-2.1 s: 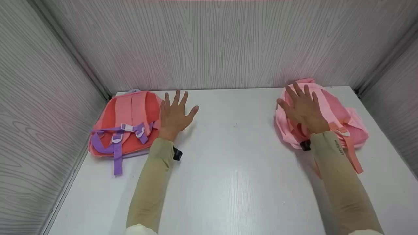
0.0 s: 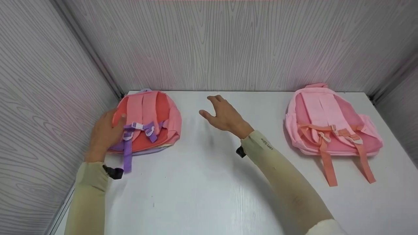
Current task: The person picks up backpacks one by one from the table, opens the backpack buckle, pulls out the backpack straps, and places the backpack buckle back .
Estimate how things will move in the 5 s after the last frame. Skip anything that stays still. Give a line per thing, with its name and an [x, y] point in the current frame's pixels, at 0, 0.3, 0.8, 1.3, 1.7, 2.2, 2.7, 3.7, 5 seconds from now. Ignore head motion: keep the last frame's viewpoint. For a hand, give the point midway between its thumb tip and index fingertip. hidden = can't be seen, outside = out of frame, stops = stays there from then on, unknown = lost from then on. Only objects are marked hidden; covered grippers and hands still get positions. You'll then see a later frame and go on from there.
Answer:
coral backpack with purple straps: [145, 123] [145, 123] [145, 123] [142, 122] [143, 122] [147, 124] [153, 126] [172, 131] [211, 139]

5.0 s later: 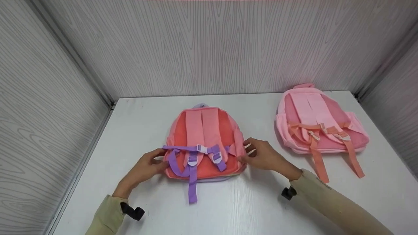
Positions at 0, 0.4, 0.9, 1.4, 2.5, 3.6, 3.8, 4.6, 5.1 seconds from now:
coral backpack with purple straps: [204, 144] [217, 146] [227, 150] [234, 154] stops
left hand: [167, 153] [179, 156] [190, 160] [196, 163] [217, 153] [229, 156] stops
right hand: [237, 150] [251, 154] [264, 158] [272, 164] [251, 153] [231, 159] [231, 158] [234, 155] [232, 154]

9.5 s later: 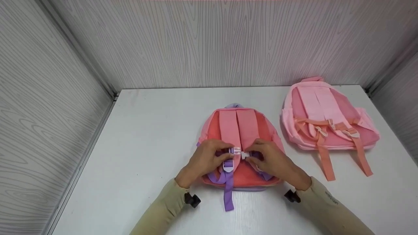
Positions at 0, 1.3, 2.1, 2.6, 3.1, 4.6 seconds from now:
right hand: [242, 153] [238, 153] [233, 151] [231, 152] [232, 150] [234, 147]

